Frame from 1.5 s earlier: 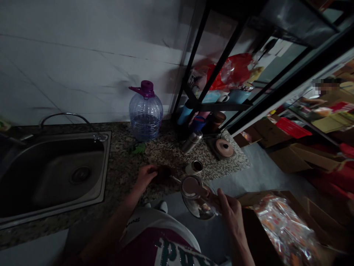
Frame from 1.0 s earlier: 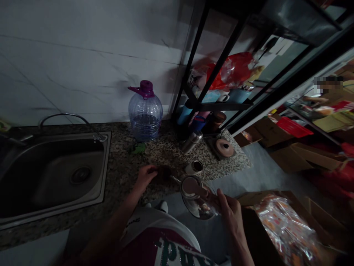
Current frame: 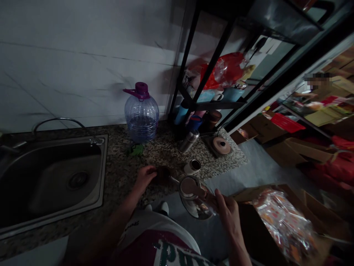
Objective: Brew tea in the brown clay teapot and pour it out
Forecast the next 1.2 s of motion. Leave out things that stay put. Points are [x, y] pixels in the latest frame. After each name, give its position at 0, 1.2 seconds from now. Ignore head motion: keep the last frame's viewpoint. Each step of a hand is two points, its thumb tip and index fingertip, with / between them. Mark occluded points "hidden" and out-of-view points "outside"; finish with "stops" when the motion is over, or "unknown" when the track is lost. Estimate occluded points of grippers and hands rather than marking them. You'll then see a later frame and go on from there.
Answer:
steel gooseneck kettle: [196, 198] [221, 196]
left hand: [156, 173]/[157, 171] [164, 173]/[165, 173]
right hand: [214, 190]/[218, 206] [258, 211]/[246, 219]

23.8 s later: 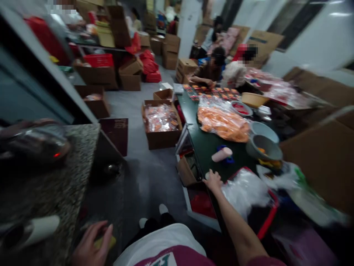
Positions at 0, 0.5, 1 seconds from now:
round white lid: [209, 176] [149, 194] [10, 236]
small yellow packet: [105, 242] outside outside
left hand: [113, 227]/[110, 223] outside outside

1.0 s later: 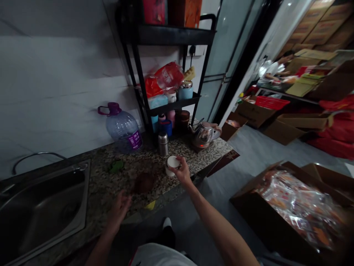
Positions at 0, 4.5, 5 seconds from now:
white cup: [170, 170] [245, 190] [244, 189]
round white lid: [173, 162] [248, 184] [246, 183]
right hand: [171, 166]/[176, 160] [234, 187]/[260, 184] [232, 187]/[257, 182]

